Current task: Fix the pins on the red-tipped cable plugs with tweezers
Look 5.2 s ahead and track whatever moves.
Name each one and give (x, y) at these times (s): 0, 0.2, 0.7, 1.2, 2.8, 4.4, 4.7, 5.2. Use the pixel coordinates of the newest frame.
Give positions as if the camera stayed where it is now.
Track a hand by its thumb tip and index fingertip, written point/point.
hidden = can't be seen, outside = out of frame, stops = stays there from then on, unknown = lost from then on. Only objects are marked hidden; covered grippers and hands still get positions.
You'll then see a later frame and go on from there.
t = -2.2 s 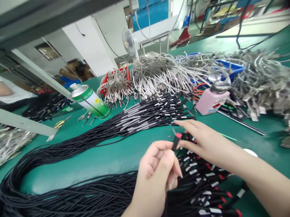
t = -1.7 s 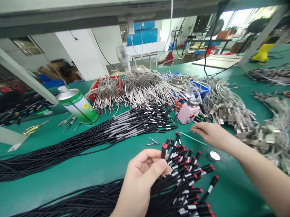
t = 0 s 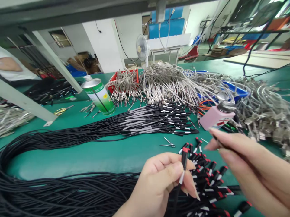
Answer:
black cable with red-tipped plug: (184, 158) (182, 155) (185, 156) (185, 155) (186, 158) (186, 158) (187, 159) (190, 160)
flat metal blade tool: (217, 141) (199, 153) (194, 157) (202, 153) (195, 157) (195, 157) (194, 157) (202, 159)
left hand: (186, 162)/(193, 169) (184, 159)/(191, 169) (185, 157)/(192, 167) (185, 160)/(190, 170) (185, 162)/(191, 170) (184, 159)/(192, 170) (186, 162)/(191, 172) (189, 163)/(188, 174)
right hand: (223, 154)/(210, 131) (210, 162)/(194, 143) (208, 167)/(191, 150) (215, 167)/(199, 149) (211, 175)/(195, 154) (208, 173)/(193, 152) (210, 174)/(193, 154) (213, 174)/(198, 153)

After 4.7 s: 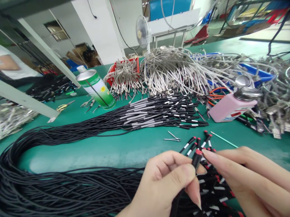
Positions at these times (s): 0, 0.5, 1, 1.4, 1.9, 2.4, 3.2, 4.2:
black cable with red-tipped plug: (196, 160) (201, 163) (207, 168) (207, 172) (197, 164) (196, 162) stops
flat metal blade tool: (205, 157) (215, 160) (226, 164) (236, 167) (216, 162) (206, 162) (205, 163) hidden
left hand: (195, 165)/(201, 176) (200, 168)/(197, 178) (206, 175)/(214, 186) (229, 190)/(201, 180) (199, 165)/(211, 182) (197, 162)/(207, 178) (197, 163)/(209, 182) (197, 162)/(207, 181)
right hand: (225, 176)/(203, 154) (227, 176)/(210, 152) unknown

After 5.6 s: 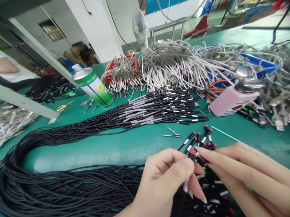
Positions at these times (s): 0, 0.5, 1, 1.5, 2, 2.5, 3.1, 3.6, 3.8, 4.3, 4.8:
black cable with red-tipped plug: (192, 157) (193, 159) (191, 161) (193, 161) (201, 167) (203, 170) (198, 163) (204, 165) (206, 166) (202, 161) (204, 162)
flat metal blade tool: (202, 159) (203, 159) (202, 162) (202, 161) (223, 157) (223, 156) (224, 156) (244, 161) (244, 160) (240, 158) (247, 161)
left hand: (192, 156)/(202, 172) (202, 162)/(198, 176) (206, 168)/(186, 176) (207, 167)/(186, 177) (213, 174)/(195, 182) (221, 178)/(195, 185) (199, 160)/(209, 181) (216, 166)/(201, 180) (213, 169)/(210, 185) (208, 163)/(203, 179) (208, 165)/(202, 179)
right hand: (218, 172)/(198, 153) (218, 171)/(197, 154) (217, 171)/(196, 155) (216, 173)/(198, 156) (222, 165)/(207, 145) (208, 166)/(205, 167) (223, 168)/(206, 142) (212, 164)/(209, 166) (211, 165)/(206, 170) (217, 163)/(206, 153) (211, 160)/(208, 167)

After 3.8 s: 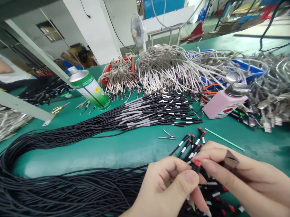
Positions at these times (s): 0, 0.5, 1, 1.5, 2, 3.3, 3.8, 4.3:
black cable with red-tipped plug: (196, 168) (192, 163) (194, 164) (192, 163) (194, 164) (188, 163) (191, 165) (193, 165)
flat metal blade tool: (230, 161) (226, 159) (232, 162) (229, 162) (227, 157) (200, 160) (223, 151) (239, 172)
left hand: (201, 171)/(200, 186) (196, 165)/(193, 181) (197, 167)/(192, 180) (195, 163)/(199, 178) (197, 164)/(202, 181) (186, 161)/(198, 179) (191, 165)/(201, 183) (203, 167)/(190, 181)
right hand: (201, 167)/(196, 172) (206, 165)/(195, 155) (201, 162)/(198, 168) (202, 159)/(199, 166) (197, 161)/(194, 166) (205, 169)/(191, 147) (205, 156)/(196, 145) (200, 170)/(199, 168)

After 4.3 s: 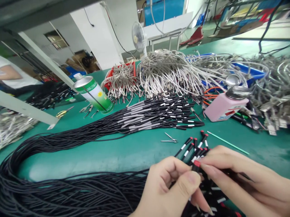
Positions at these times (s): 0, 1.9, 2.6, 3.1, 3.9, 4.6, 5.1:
black cable with red-tipped plug: (195, 168) (194, 167) (189, 164) (190, 166) (189, 166) (191, 169) (186, 163)
flat metal blade tool: (242, 175) (218, 166) (201, 165) (201, 166) (201, 166) (200, 165) (197, 163)
left hand: (205, 170)/(193, 185) (195, 165)/(202, 185) (194, 165)/(186, 181) (201, 168)/(184, 180) (198, 171)/(181, 181) (204, 176)/(184, 185) (197, 168)/(181, 177)
right hand: (203, 173)/(202, 171) (213, 171)/(195, 148) (212, 177)/(192, 155) (213, 175)/(191, 154) (213, 177)/(191, 157) (216, 174)/(195, 152) (209, 175)/(188, 153)

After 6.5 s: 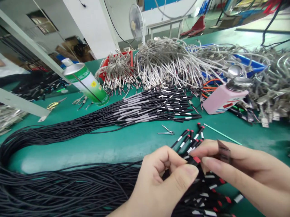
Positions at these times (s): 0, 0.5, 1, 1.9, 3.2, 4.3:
black cable with red-tipped plug: (194, 163) (195, 163) (195, 163) (184, 155) (185, 155) (186, 155)
flat metal blade tool: (223, 151) (234, 154) (238, 156) (239, 128) (194, 153) (195, 153)
left hand: (198, 163)/(183, 178) (206, 167)/(187, 178) (200, 165)/(188, 180) (177, 146)/(191, 180) (178, 145)/(191, 182) (177, 149)/(194, 186)
right hand: (204, 162)/(193, 150) (198, 162)/(193, 159) (200, 163)/(195, 158) (212, 133)/(206, 132) (205, 162)/(185, 141) (205, 163)/(186, 142)

